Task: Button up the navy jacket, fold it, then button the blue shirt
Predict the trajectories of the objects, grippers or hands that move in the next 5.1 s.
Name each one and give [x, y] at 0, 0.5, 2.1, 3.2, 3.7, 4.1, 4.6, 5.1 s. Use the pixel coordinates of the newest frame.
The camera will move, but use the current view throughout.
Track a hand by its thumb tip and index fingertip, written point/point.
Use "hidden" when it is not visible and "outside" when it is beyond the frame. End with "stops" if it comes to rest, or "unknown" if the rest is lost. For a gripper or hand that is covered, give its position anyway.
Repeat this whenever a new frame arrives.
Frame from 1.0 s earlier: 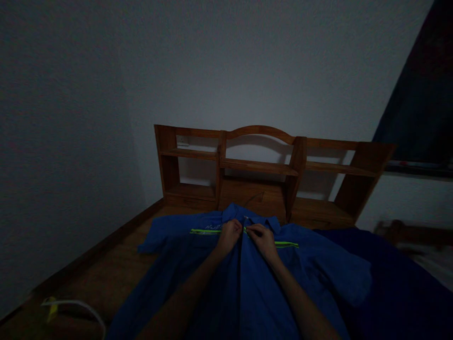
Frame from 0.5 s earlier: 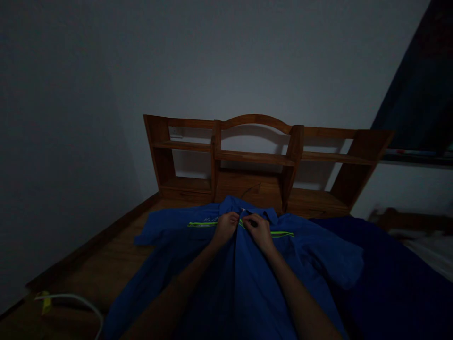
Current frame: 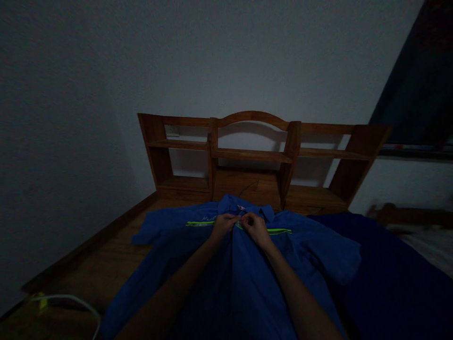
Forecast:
blue short-sleeved shirt with neon stripe: [234, 268] [235, 268] [236, 269] [237, 269] [236, 265] [235, 276] [228, 295] [231, 285]
right hand: [242, 221]/[242, 220] [242, 225]/[241, 222] [243, 221]/[242, 223] [257, 215]/[261, 196] [251, 215]/[261, 198] [246, 223]/[248, 206] [245, 339]/[238, 302] [246, 260]/[239, 260]

